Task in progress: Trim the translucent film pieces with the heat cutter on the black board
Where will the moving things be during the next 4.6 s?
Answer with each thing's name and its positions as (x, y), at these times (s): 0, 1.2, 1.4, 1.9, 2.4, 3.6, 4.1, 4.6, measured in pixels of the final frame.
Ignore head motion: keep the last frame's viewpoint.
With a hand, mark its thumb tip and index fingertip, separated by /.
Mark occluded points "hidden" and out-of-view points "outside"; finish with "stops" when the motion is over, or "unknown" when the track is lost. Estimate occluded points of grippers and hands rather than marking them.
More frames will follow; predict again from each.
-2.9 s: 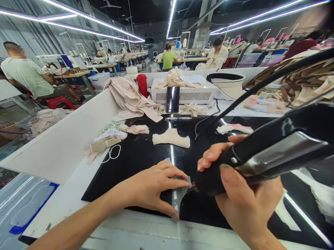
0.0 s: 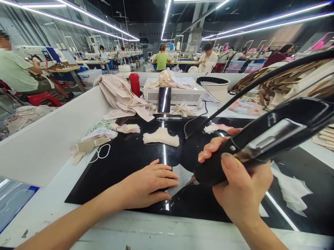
black electric heat cutter: (258, 142) (271, 151) (284, 143) (265, 139) (275, 137) (270, 127) (298, 125) (298, 125)
translucent curved film piece: (178, 179) (176, 181) (178, 181) (175, 181) (175, 180) (170, 179) (168, 178) (161, 140)
left hand: (172, 200)/(182, 188) (173, 204)/(176, 192) (177, 205)/(185, 185) (176, 204)/(185, 183) (175, 204)/(183, 183) (165, 171)/(165, 175) (165, 166)/(164, 168) (161, 140)/(160, 131)
right hand: (218, 149)/(230, 133) (230, 155)/(239, 137) (238, 149)/(249, 133) (219, 149)/(235, 133) (229, 143)/(245, 131) (256, 153)/(301, 130) (176, 166)/(174, 168) (169, 137)/(167, 140)

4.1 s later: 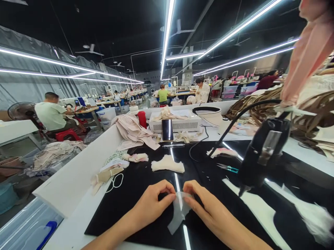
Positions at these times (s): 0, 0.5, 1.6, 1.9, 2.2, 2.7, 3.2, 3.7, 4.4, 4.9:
translucent curved film piece: (180, 208) (168, 168) (168, 163) hidden hidden hidden hidden hidden hidden hidden
translucent curved film piece: hidden hidden hidden hidden hidden (247, 204) (255, 210) (310, 205) (248, 237) (224, 231)
left hand: (175, 195)/(174, 197) (169, 167)/(167, 158) (167, 161)/(170, 155) (198, 203)/(202, 203) (231, 239)/(238, 236) (242, 238)/(239, 224) (250, 244)/(247, 230) (251, 238)/(250, 222) (242, 221)/(229, 221) (208, 210)/(198, 209)
right hand: (185, 194)/(183, 197) (175, 164)/(174, 167) (184, 194)/(178, 193) (264, 224)/(259, 219) (268, 227)/(259, 223) (265, 222)/(258, 228) (268, 202)/(267, 212) outside/(310, 191) (259, 219)/(242, 210) (230, 231)/(236, 243)

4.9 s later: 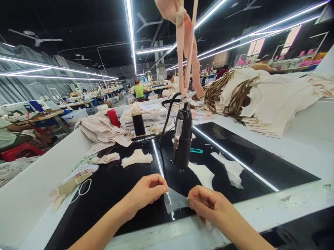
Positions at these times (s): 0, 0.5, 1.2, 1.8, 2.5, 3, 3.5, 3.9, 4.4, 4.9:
translucent curved film piece: (177, 201) (168, 207) (164, 194) (162, 192) (163, 191) (163, 190) (158, 193) stops
thin translucent film piece: hidden hidden hidden (233, 171) (233, 166) (251, 165) (254, 170) (257, 177) (280, 182) (237, 199)
left hand: (171, 189)/(164, 191) (165, 189)/(162, 191) (161, 188)/(161, 195) (158, 192)/(160, 191) (158, 192)/(159, 191) (158, 189)/(158, 188) (171, 202)/(177, 203) (212, 191)/(235, 185) (218, 187)/(236, 182) (232, 208)/(224, 210)
right hand: (185, 199)/(191, 207) (181, 202)/(174, 197) (175, 198)/(173, 203) (247, 168)/(245, 171) (230, 149)/(233, 156) (248, 147)/(247, 156) (254, 149)/(256, 159) (257, 155)/(256, 163) (286, 162)/(278, 169) (239, 179)/(231, 187)

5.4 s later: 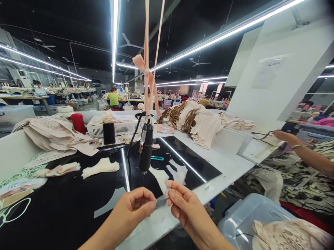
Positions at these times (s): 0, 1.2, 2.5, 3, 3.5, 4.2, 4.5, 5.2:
thin translucent film piece: (163, 199) (136, 217) (136, 216) (138, 216) (145, 226) (137, 245) (143, 218) (137, 211)
left hand: (160, 202)/(154, 208) (112, 209)/(107, 230) (114, 219)/(107, 223) (113, 217)/(108, 220) (124, 226)/(114, 227) (128, 242)/(130, 246) (138, 215)/(140, 207) (138, 202)/(132, 215)
right hand: (169, 189)/(165, 184) (155, 213)/(165, 230) (152, 221)/(157, 223) (163, 220)/(164, 222) (163, 231)/(162, 230) (136, 249)/(130, 244) (136, 227)/(142, 239) (162, 187)/(162, 180)

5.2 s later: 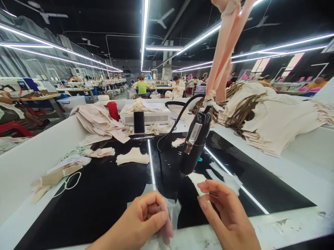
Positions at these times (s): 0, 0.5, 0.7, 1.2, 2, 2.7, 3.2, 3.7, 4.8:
black electric heat cutter: (195, 141) (195, 141) (195, 141) (195, 141) (195, 141) (195, 141) (195, 141) hidden (180, 140)
translucent curved film piece: (150, 192) (150, 192) (150, 192) (153, 198) (153, 197) (153, 193) (157, 198) stops
thin translucent film piece: (170, 217) (162, 222) (161, 203) (155, 200) (155, 200) (155, 195) (160, 201) stops
left hand: (173, 210)/(164, 219) (167, 206)/(163, 212) (159, 200)/(158, 194) (151, 195)/(148, 204) (147, 197)/(151, 202) (151, 201)/(158, 198) (150, 206)/(158, 200) stops

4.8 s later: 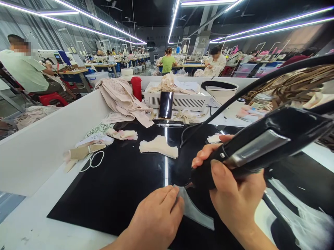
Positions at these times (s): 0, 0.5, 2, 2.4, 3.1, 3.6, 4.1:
black electric heat cutter: (256, 146) (247, 144) outside outside outside outside outside
translucent curved film piece: (188, 204) (188, 205) (185, 207) (178, 200) (178, 202) (178, 203) (184, 206)
thin translucent film piece: (189, 206) (189, 207) (191, 211) (181, 203) (181, 205) (181, 205) (186, 208)
left hand: (176, 207)/(182, 199) (177, 206)/(182, 199) (202, 225)/(204, 211) (207, 223)/(205, 219) (207, 224)/(207, 220) (205, 224)/(207, 219) (174, 214)/(180, 202)
right hand: (213, 158)/(223, 140) (206, 156)/(215, 139) (301, 227)/(291, 183) (298, 226)/(286, 182) (287, 210)/(289, 177) (300, 224)/(295, 184) (289, 232)/(288, 169)

